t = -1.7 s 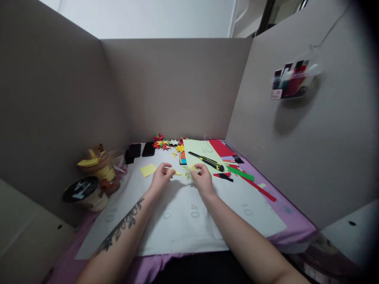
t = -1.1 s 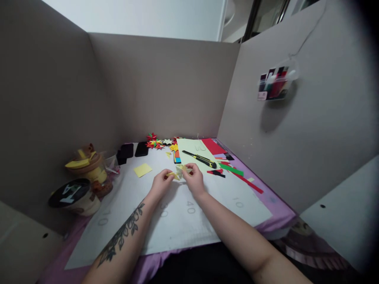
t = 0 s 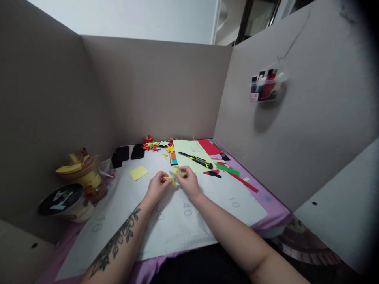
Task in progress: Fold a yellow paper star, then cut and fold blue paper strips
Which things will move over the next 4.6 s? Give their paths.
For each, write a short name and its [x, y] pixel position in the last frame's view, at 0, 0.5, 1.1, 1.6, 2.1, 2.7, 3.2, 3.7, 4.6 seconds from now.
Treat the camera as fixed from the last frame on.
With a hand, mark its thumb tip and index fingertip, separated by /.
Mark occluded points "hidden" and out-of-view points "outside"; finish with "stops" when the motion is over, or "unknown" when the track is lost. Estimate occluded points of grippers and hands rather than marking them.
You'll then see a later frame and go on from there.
right hand: [178, 175]/[179, 171] [175, 178]/[176, 174] [174, 178]/[176, 174] [173, 180]/[176, 174] [174, 182]/[176, 173] [175, 179]/[177, 172] stops

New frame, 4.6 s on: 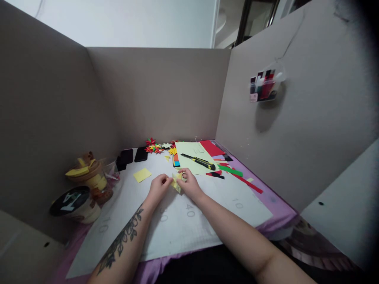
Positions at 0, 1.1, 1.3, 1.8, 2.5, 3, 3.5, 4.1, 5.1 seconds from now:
pale yellow modular paper star: [177, 182] [177, 185] [182, 178] [194, 171] [185, 174] [171, 175] [173, 178] [173, 178] [172, 181]
folded yellow paper unit: [167, 159] [167, 159] [167, 159] [178, 171] [170, 182] [166, 180] [167, 182] [168, 181] hidden
left hand: [172, 179]/[171, 184] [174, 181]/[170, 178] [171, 178]/[170, 176] [178, 167]/[175, 168] [173, 176]/[168, 179] [164, 177]/[164, 178] [165, 179]/[165, 179] stops
right hand: [178, 180]/[179, 173] [175, 183]/[178, 175] [184, 175]/[186, 169] [196, 167]/[198, 163] [185, 171]/[188, 169] [172, 173]/[174, 170] [175, 175]/[177, 172] [176, 175]/[177, 172] [172, 179]/[175, 174]

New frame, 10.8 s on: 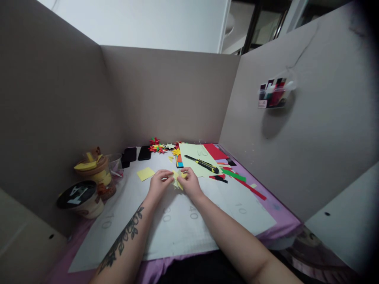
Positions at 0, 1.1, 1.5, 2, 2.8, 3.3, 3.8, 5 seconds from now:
left hand: [173, 178]/[173, 174] [172, 177]/[170, 179] [174, 177]/[172, 180] [176, 177]/[170, 181] [170, 175]/[169, 180] [172, 177]/[170, 179] [174, 177]/[170, 180] [172, 176]/[169, 172]

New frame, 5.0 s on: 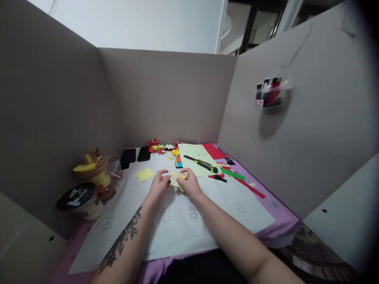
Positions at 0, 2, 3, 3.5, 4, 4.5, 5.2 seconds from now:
pale yellow modular paper star: [176, 182] [192, 178] [185, 173] [180, 177] [179, 178] [177, 182] [176, 184]
folded yellow paper unit: [170, 159] [169, 157] [166, 177] [176, 181] [175, 182] hidden hidden
left hand: [171, 177]/[168, 172] [170, 158]/[166, 158] [163, 173]/[164, 176] [173, 178]/[172, 180] stops
right hand: [178, 179]/[181, 173] [194, 176]/[195, 170] [187, 171]/[190, 168] [182, 175]/[185, 170] [179, 177]/[183, 172] stops

